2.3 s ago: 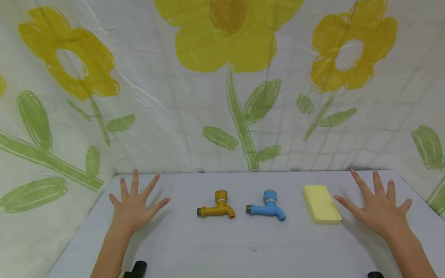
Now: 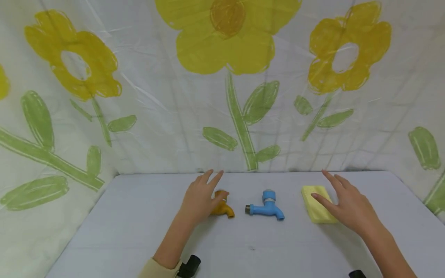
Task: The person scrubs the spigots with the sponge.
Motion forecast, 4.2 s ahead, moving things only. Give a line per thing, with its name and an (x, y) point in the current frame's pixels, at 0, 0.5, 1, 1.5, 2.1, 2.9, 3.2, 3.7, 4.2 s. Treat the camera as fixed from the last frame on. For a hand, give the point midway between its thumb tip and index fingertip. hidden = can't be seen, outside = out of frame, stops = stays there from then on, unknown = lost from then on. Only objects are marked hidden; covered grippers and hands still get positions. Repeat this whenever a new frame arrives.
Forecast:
blue spigot: (268, 208) (268, 208) (268, 208) (268, 208) (270, 208) (273, 207) (273, 206) (272, 195) (271, 192)
pale yellow sponge: (319, 204) (319, 204) (319, 204) (319, 204) (319, 203) (318, 203) (318, 202) (314, 199) (306, 197)
left hand: (222, 183) (247, 192) (258, 203) (259, 210) (261, 210) (262, 209) (261, 208) (260, 202) (258, 200)
right hand: (315, 183) (313, 187) (313, 192) (313, 195) (314, 195) (313, 195) (313, 194) (308, 191) (299, 191)

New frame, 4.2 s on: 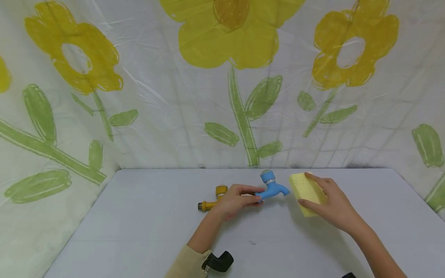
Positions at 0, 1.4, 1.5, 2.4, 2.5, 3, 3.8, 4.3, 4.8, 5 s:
blue spigot: (272, 188) (275, 187) (275, 187) (278, 189) (279, 190) (282, 194) (276, 186) (275, 185) (273, 183) (272, 182)
pale yellow sponge: (307, 194) (295, 193) (295, 193) (296, 190) (298, 189) (299, 187) (297, 189) (294, 191) (291, 192) (289, 193)
left hand: (259, 196) (263, 195) (263, 195) (266, 197) (267, 198) (269, 201) (264, 193) stops
right hand: (300, 188) (286, 190) (286, 190) (288, 187) (290, 186) (291, 185) (289, 188) (286, 189) (284, 190) (282, 191)

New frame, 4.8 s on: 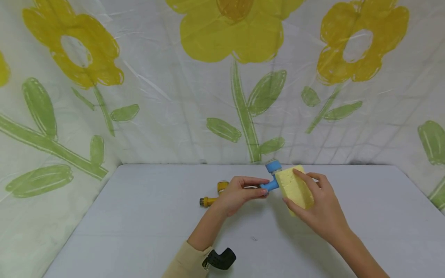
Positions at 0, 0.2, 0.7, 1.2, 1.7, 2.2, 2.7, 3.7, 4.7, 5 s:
blue spigot: (275, 180) (274, 179) (275, 171) (275, 169) (272, 164) (270, 163) (271, 166) (265, 175) (262, 180) (261, 179)
pale yellow sponge: (294, 189) (291, 190) (287, 192) (284, 193) (286, 187) (283, 186) (284, 188) (282, 195) (280, 199) (279, 201)
left hand: (264, 188) (264, 188) (264, 187) (264, 186) (263, 184) (262, 184) (264, 185) (255, 168) stops
right hand: (286, 187) (284, 188) (280, 191) (277, 193) (277, 187) (275, 184) (277, 185) (275, 190) (273, 193) (272, 193)

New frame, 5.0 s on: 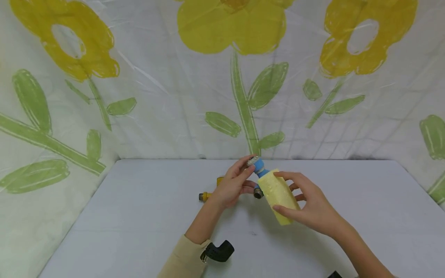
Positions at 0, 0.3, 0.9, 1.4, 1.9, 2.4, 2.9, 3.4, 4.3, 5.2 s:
pale yellow sponge: (279, 197) (280, 195) (280, 195) (279, 196) (280, 193) (284, 192) (292, 184) (293, 185) (294, 185) (289, 183)
right hand: (272, 189) (273, 188) (272, 189) (271, 190) (272, 187) (276, 187) (287, 178) (287, 178) (286, 179) (282, 182)

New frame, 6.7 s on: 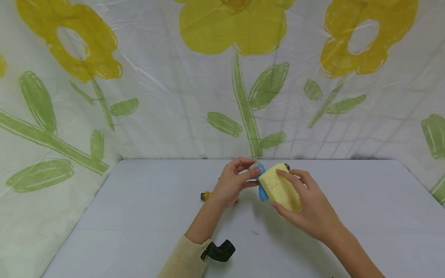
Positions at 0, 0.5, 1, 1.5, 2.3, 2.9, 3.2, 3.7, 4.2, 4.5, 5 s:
blue spigot: (262, 184) (263, 183) (262, 181) (265, 182) (263, 181) (261, 180) (259, 179) (259, 177) (262, 176) (267, 175) (272, 174)
pale yellow sponge: (281, 188) (283, 190) (280, 192) (286, 189) (285, 192) (284, 193) (283, 194) (286, 193) (289, 186) (288, 182) (294, 179)
right hand: (274, 188) (276, 187) (274, 188) (278, 185) (276, 188) (275, 190) (275, 192) (278, 192) (280, 184) (287, 178) (297, 169)

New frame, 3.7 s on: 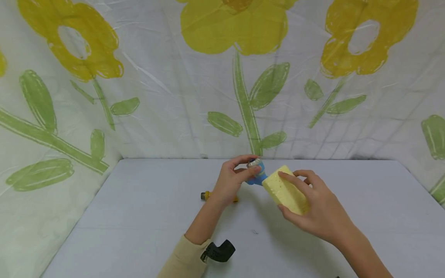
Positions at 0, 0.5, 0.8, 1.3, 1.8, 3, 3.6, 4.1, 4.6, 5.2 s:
blue spigot: (259, 177) (263, 176) (268, 175) (273, 174) (273, 174) (274, 176) (271, 172) stops
pale yellow sponge: (286, 192) (290, 186) (288, 182) (294, 179) (296, 181) (298, 179) (290, 186) (286, 190) (287, 189) (290, 189)
right hand: (278, 192) (280, 183) (288, 177) (298, 169) (299, 168) (301, 166) (289, 176) (285, 180) stops

